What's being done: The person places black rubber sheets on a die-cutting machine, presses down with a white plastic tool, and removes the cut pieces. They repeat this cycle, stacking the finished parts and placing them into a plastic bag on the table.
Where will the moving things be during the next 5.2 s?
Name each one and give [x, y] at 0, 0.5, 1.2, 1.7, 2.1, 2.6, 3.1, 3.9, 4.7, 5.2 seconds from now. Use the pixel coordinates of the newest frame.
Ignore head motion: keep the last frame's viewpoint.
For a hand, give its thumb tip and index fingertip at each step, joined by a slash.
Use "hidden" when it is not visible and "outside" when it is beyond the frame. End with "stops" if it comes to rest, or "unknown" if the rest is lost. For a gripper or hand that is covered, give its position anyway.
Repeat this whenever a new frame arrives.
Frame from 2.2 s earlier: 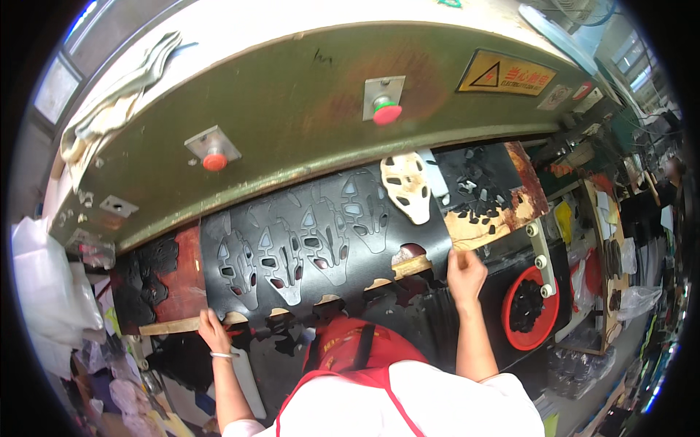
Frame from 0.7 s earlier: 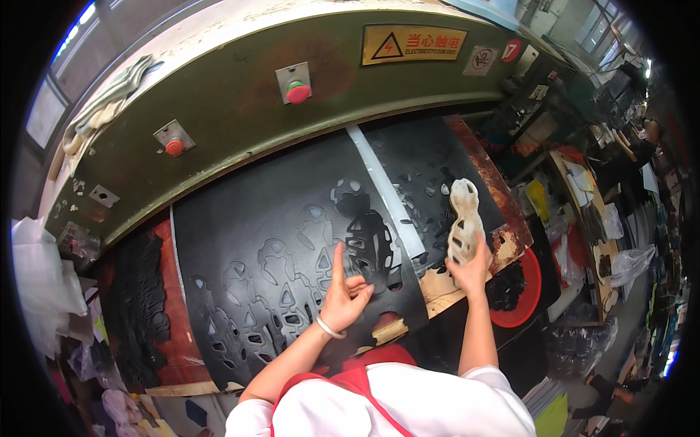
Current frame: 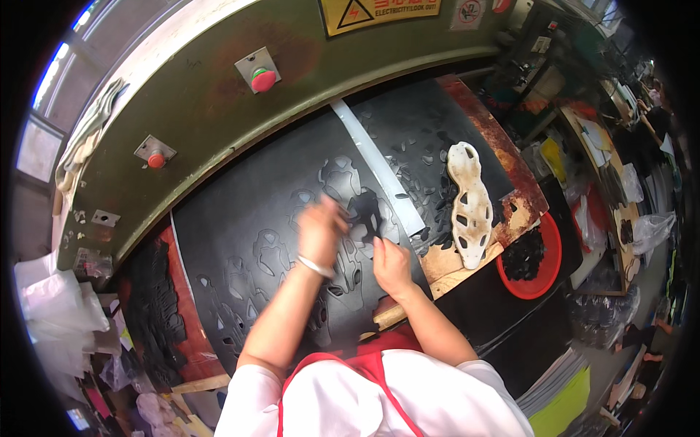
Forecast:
bunch of black cut rubber pieces: [359, 213] [230, 183] [295, 251] [223, 211] [153, 211] [306, 325] [133, 193] [260, 347] [169, 268] [193, 293]
left hand: [336, 198]/[341, 212] [253, 219]/[258, 203] [264, 247]/[281, 241] [191, 201]/[201, 199] [130, 192]/[141, 173] [304, 320]/[305, 311] [79, 195]/[91, 188] [275, 367]/[268, 354] [122, 240]/[135, 236] [152, 277]/[167, 272]
right hand: [375, 240]/[379, 255] [366, 256]/[370, 283] [348, 287]/[364, 278] [368, 261]/[374, 272] [331, 334]/[341, 318] [334, 326]/[343, 327] [339, 314]/[353, 317] [302, 351]/[307, 354] unknown

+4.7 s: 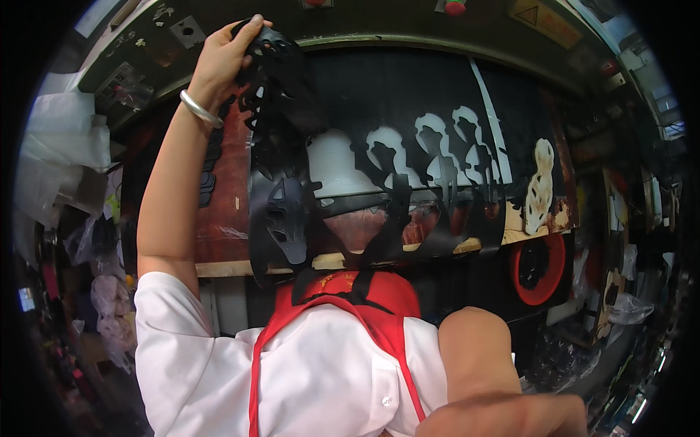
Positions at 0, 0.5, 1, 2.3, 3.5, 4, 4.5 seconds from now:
bunch of black cut rubber pieces: [276, 87] [302, 121] [306, 147] [278, 186] [95, 230] [149, 241] [149, 241]
left hand: [260, 19]/[271, 28] [279, 70]/[293, 80] [256, 102]/[273, 105] [246, 184]/[264, 185] [60, 236]/[66, 241] [177, 247]/[167, 237] [170, 224]/[162, 215]

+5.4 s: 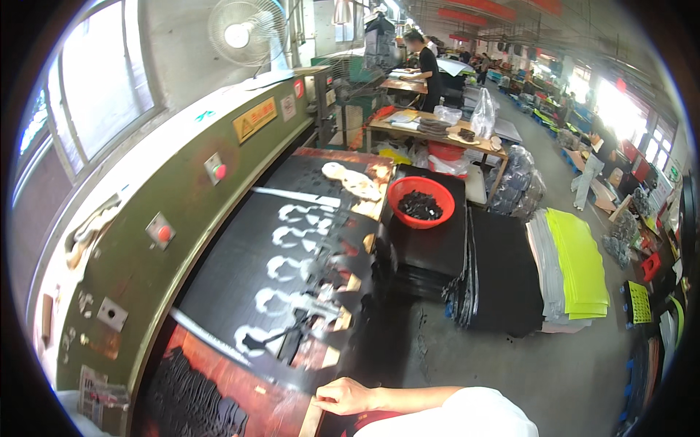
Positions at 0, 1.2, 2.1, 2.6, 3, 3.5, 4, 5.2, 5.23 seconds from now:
right hand: [316, 403]/[324, 400] [270, 410]/[266, 409] outside outside outside unknown

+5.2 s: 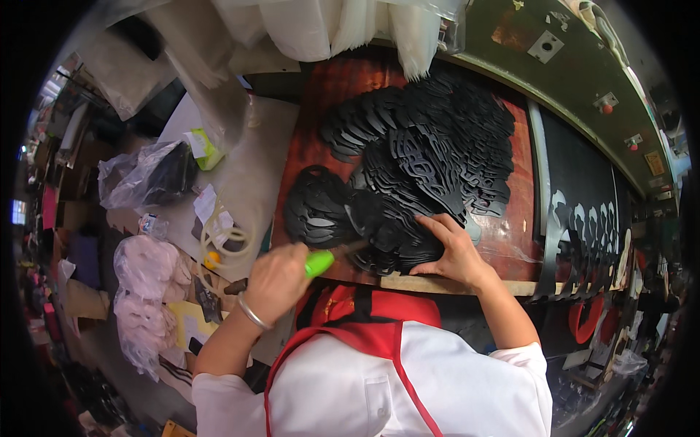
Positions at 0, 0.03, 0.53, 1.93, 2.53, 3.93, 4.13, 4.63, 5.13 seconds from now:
green air blow gun with coiled hose: [316, 263] [311, 257] [241, 192] hidden [253, 199] stops
clear plastic bag: hidden hidden hidden [297, 260] [265, 386] [235, 339] [228, 344] [210, 366] [217, 360]
left hand: [309, 269]/[300, 263] [309, 272]/[300, 266] [241, 196]/[235, 187] [372, 339]/[367, 318] [251, 383]/[254, 375] [179, 330]/[180, 330] [209, 350]/[211, 345] [213, 368]/[222, 366] [219, 380]/[223, 384]
right hand: [415, 272]/[420, 217] [415, 273]/[420, 218] [413, 269]/[424, 234] [301, 241]/[308, 212] [275, 398]/[256, 368] [245, 312]/[246, 308] [243, 318]/[241, 314] [214, 356]/[205, 348] [199, 316]/[202, 328]

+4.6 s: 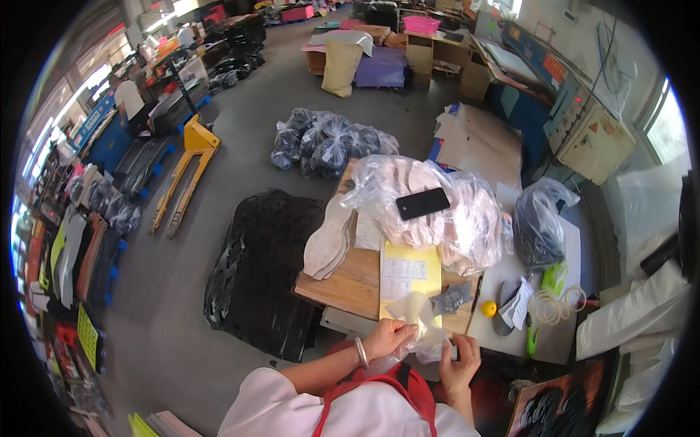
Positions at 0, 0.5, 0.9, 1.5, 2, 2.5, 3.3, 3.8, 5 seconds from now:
clear plastic bag: [419, 328] [423, 334] [388, 322] [370, 326] [394, 331] [416, 314] [400, 319] [388, 321] [388, 290]
left hand: [418, 331]/[416, 338] [379, 319]/[372, 321] [353, 284]/[349, 280] [341, 299]/[332, 300] [347, 327]/[355, 315] [354, 333]/[364, 328] [363, 339]/[362, 329] [371, 288]/[367, 285] [368, 287]/[374, 267]
right hand: [444, 343]/[453, 335] [482, 329]/[475, 334] [458, 344]/[477, 324] [432, 343]/[437, 331] [447, 339]/[451, 320] [472, 322]/[480, 307] [380, 317]/[385, 311] [377, 329]/[380, 308] [389, 322]/[391, 317]

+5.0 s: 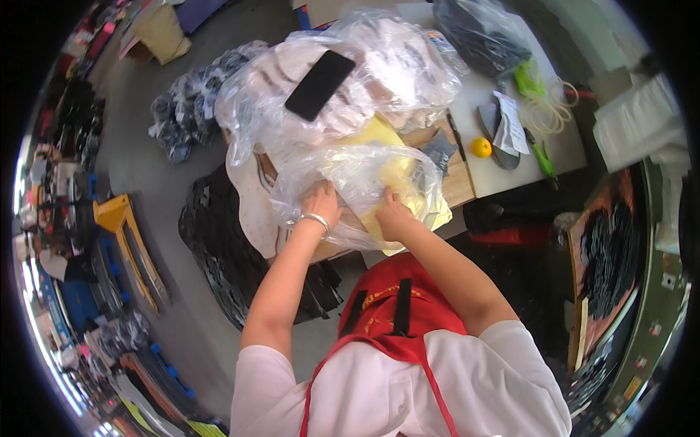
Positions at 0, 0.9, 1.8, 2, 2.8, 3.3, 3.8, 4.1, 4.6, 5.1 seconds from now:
bunch of black cut rubber pieces: [594, 262] [594, 262] [615, 213] [605, 198] [302, 230] [363, 190] [416, 191] [416, 191] hidden hidden
clear plastic bag: [359, 197] [386, 195] [386, 195] [386, 195] [386, 195] [370, 191] [420, 193] [420, 193] hidden hidden
left hand: [336, 208]/[327, 182] [573, 299]/[590, 294] [633, 232]/[637, 218] [640, 212]/[641, 182] [333, 247]/[297, 236] [411, 200]/[405, 173] [420, 184]/[426, 180] [583, 273]/[603, 267] [590, 280]/[610, 280] [598, 282]/[613, 279]
right hand: [386, 226]/[383, 218] [581, 312]/[587, 309] [606, 316]/[606, 309] [603, 303]/[603, 297] [466, 221]/[468, 203] [442, 175]/[442, 179] [533, 258]/[531, 253] [588, 315]/[592, 312] [587, 316]/[594, 313] [581, 308]/[589, 308]

